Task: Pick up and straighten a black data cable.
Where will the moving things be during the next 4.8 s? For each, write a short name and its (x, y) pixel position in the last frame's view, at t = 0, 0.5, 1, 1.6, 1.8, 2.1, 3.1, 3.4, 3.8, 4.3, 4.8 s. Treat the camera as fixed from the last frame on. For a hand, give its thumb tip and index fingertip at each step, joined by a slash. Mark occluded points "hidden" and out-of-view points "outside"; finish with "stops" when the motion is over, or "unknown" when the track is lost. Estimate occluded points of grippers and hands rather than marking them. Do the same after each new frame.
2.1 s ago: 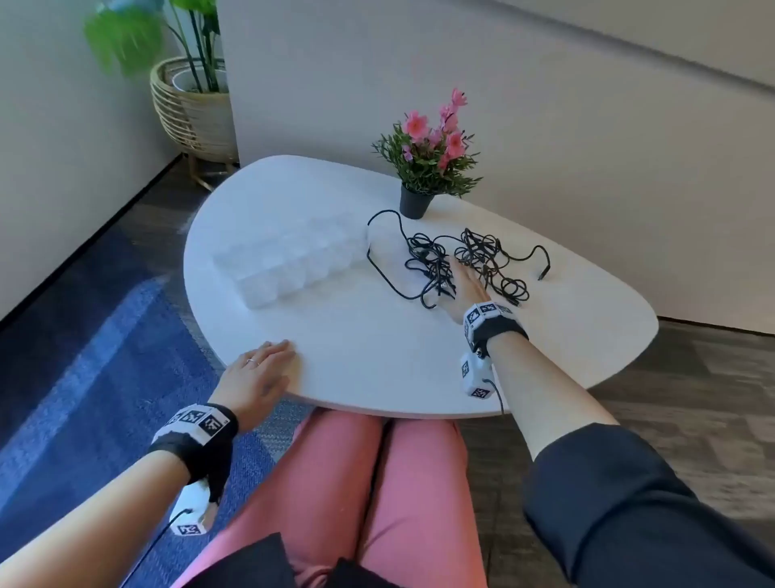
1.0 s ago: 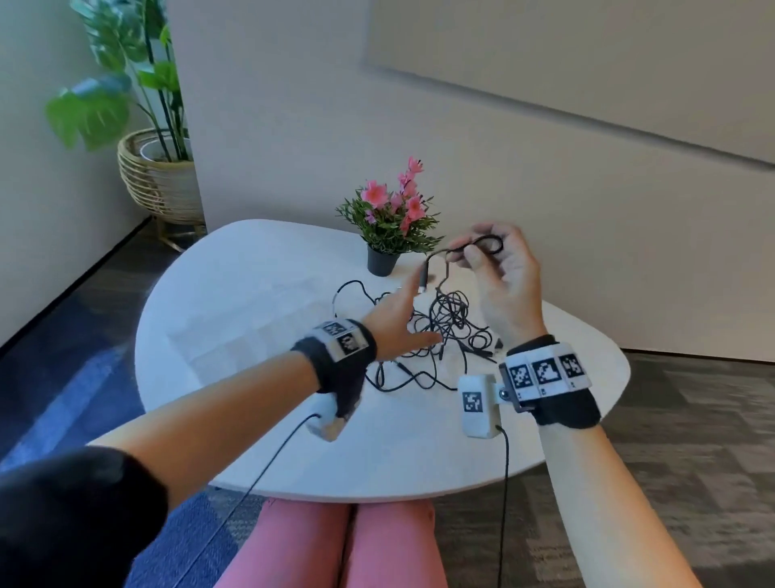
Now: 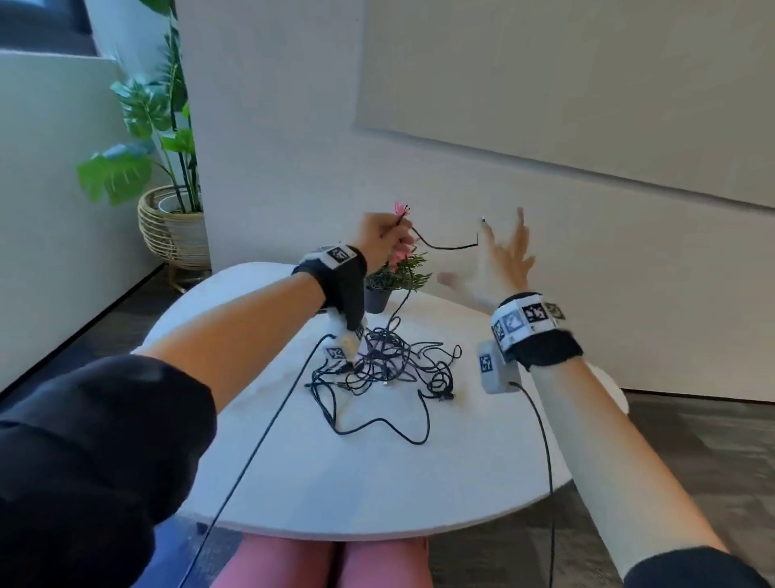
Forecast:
thin black data cable: (412, 261) (404, 223) (430, 243) (440, 294) (388, 306) (394, 245) (420, 220) (486, 232) (417, 288) (325, 314) (307, 356)
left hand: (402, 231)/(412, 239) (402, 202)/(411, 195) (388, 362)/(394, 295) (343, 275)/(349, 278) (366, 272)/(366, 290) (349, 236)/(360, 255) (390, 220)/(391, 234) (316, 319)/(314, 331) (289, 307)/(299, 324) (291, 309)/(301, 321) (261, 292)/(282, 302)
right hand: (438, 278)/(482, 227) (394, 238)/(391, 234) (417, 213)/(407, 236) (459, 304)/(470, 332) (420, 310)/(437, 312) (409, 251)/(400, 270) (430, 224)/(425, 249) (540, 219)/(523, 233) (478, 309)/(499, 297) (350, 330)/(346, 336) (346, 355)/(341, 367)

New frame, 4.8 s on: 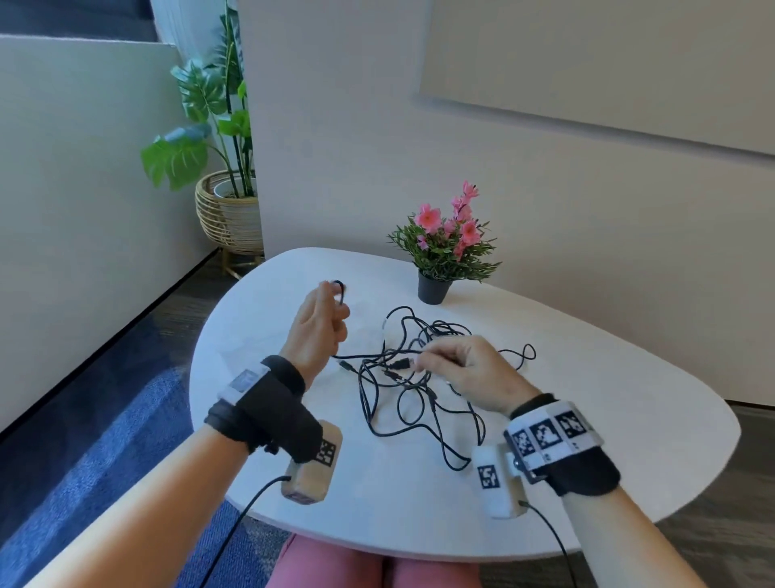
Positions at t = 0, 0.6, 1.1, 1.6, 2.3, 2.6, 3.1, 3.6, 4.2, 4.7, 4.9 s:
thin black data cable: (375, 354) (404, 303) (380, 349) (419, 347) (400, 331) (394, 341) (378, 327) (358, 302) (397, 347) (387, 301) (366, 269)
left hand: (326, 280)/(347, 292) (385, 294)/(412, 310) (371, 291)/(382, 311) (428, 356)/(432, 374) (398, 328)/(421, 342) (396, 318)/(421, 325) (371, 298)/(381, 310) (358, 282)/(362, 295) (422, 345)/(414, 367) (386, 282)/(409, 294) (364, 242)/(373, 252)
right hand: (420, 356)/(415, 369) (422, 320)/(419, 323) (402, 378)/(396, 385) (425, 348)/(440, 345) (429, 321)/(428, 314) (410, 356)/(392, 337) (425, 348)/(415, 362) (409, 370)/(413, 393) (440, 324)/(449, 331) (407, 322)/(405, 323) (414, 311)/(405, 321)

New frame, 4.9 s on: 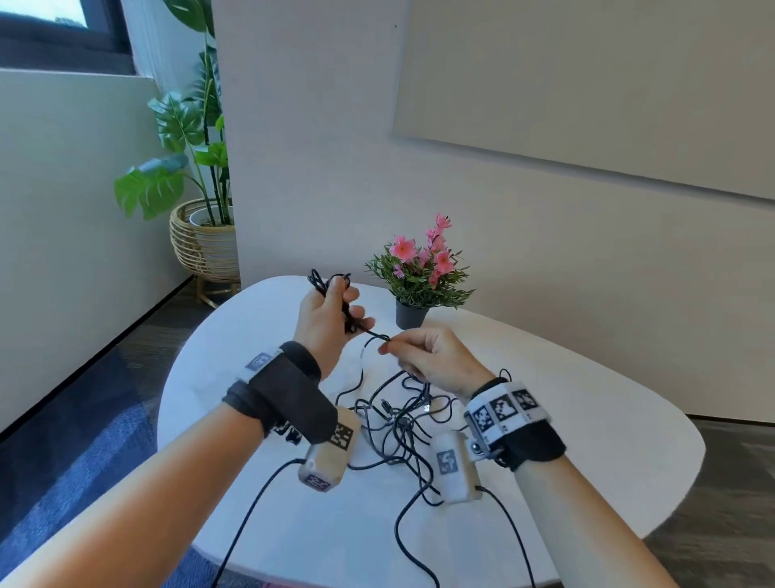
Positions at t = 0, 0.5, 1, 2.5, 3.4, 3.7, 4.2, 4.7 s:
thin black data cable: (341, 303) (380, 327) (350, 299) (375, 332) (388, 315) (365, 316) (289, 272) (209, 276)
left hand: (339, 276)/(348, 287) (405, 341)/(381, 348) (346, 275)/(362, 283) (398, 335)/(403, 334) (407, 314)/(402, 338) (374, 300)/(371, 329) (291, 255)/(295, 270) (199, 261)/(212, 274)
right hand: (389, 343)/(381, 353) (404, 303)/(385, 300) (394, 308)/(379, 309) (395, 292)/(398, 288) (425, 287)/(423, 290) (437, 299)/(422, 306) (423, 366)/(407, 377) (474, 353)/(464, 357)

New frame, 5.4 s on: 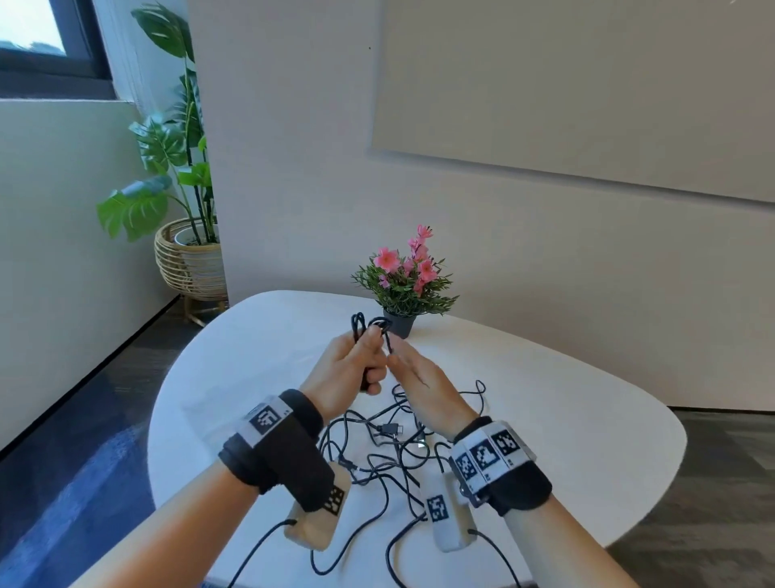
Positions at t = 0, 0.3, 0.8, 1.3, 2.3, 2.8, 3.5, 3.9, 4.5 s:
thin black data cable: (368, 339) (337, 338) (341, 338) (350, 347) (359, 320) (385, 375) (401, 357) (379, 342) (400, 358)
left hand: (378, 325)/(377, 348) (350, 320)/(355, 336) (341, 316)/(371, 330) (344, 337)/(354, 354) (355, 318)/(363, 329) (374, 376)/(378, 366) (385, 354)/(394, 329) (378, 339)/(386, 327) (385, 357)/(399, 334)
right hand: (387, 355)/(372, 335) (402, 337)/(393, 340) (363, 353)/(363, 348) (399, 358)/(393, 367) (391, 366)/(372, 364) (383, 355)/(370, 357) (410, 342)/(405, 350) (387, 385)/(380, 387) (409, 345)/(417, 346)

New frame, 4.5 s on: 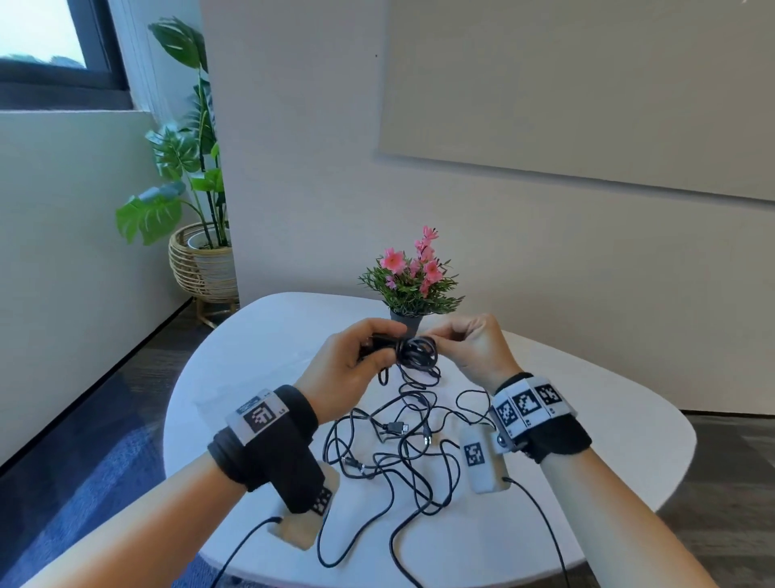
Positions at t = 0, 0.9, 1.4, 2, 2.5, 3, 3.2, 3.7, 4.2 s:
thin black data cable: (406, 353) (375, 359) (385, 366) (381, 349) (363, 349) (367, 362) (367, 355) (365, 362) (367, 364)
left hand: (391, 352)/(404, 330) (370, 353)/(379, 345) (371, 372)/(383, 362) (371, 333)/(389, 342) (367, 335)/(374, 356) (367, 338)/(388, 355) (365, 333)/(392, 338) (354, 340)/(376, 340) (363, 346)/(381, 339)
right hand: (414, 341)/(422, 341) (383, 363)/(378, 354) (397, 356)/(385, 345) (385, 356)/(381, 357) (384, 359)/(379, 360) (381, 366)/(381, 364) (375, 368)/(370, 348) (379, 352)/(372, 345) (374, 353)/(379, 353)

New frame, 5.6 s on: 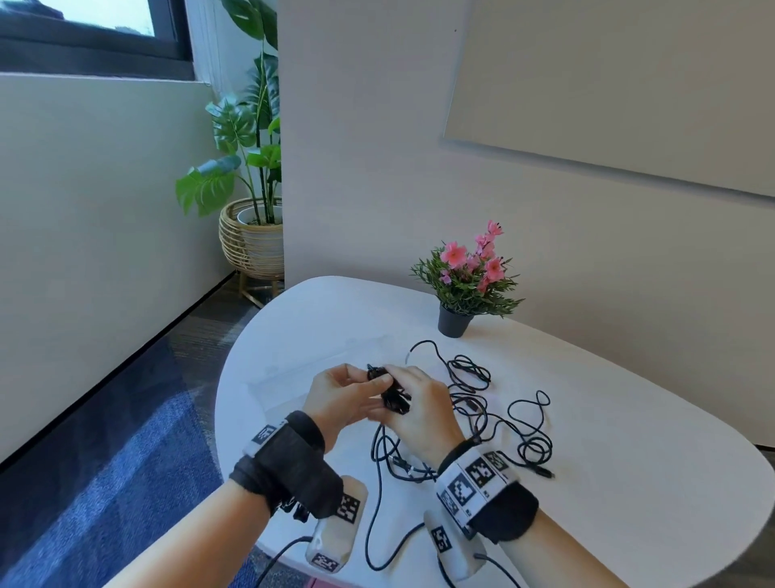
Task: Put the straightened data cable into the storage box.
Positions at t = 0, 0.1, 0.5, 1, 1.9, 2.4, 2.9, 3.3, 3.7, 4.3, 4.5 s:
thin black data cable: (390, 389) (384, 390) (418, 330) (387, 345) (386, 367) stops
thick black data cable: (409, 467) (409, 467) (409, 467) (409, 467) (409, 467) (409, 467) (409, 467) (472, 507) (557, 369) (630, 341) (642, 328)
left hand: (389, 380)/(368, 382) (383, 385)/(361, 390) (337, 399)/(332, 389) (293, 432)/(256, 389) (280, 464)/(265, 439) (279, 463)/(264, 444) (286, 476)/(285, 465) (371, 486)/(375, 481) (468, 550)/(463, 494) (518, 490)/(499, 444) (471, 392)/(480, 416)
right hand: (364, 411)/(373, 373) (373, 407)/(367, 382) (417, 330)/(414, 324) (385, 344)/(389, 324) (388, 351)/(387, 351) (386, 358)/(386, 363) (421, 425)/(424, 407) (462, 454)/(479, 425) (514, 319)/(513, 329) (593, 285)/(588, 286) (610, 273)/(596, 285)

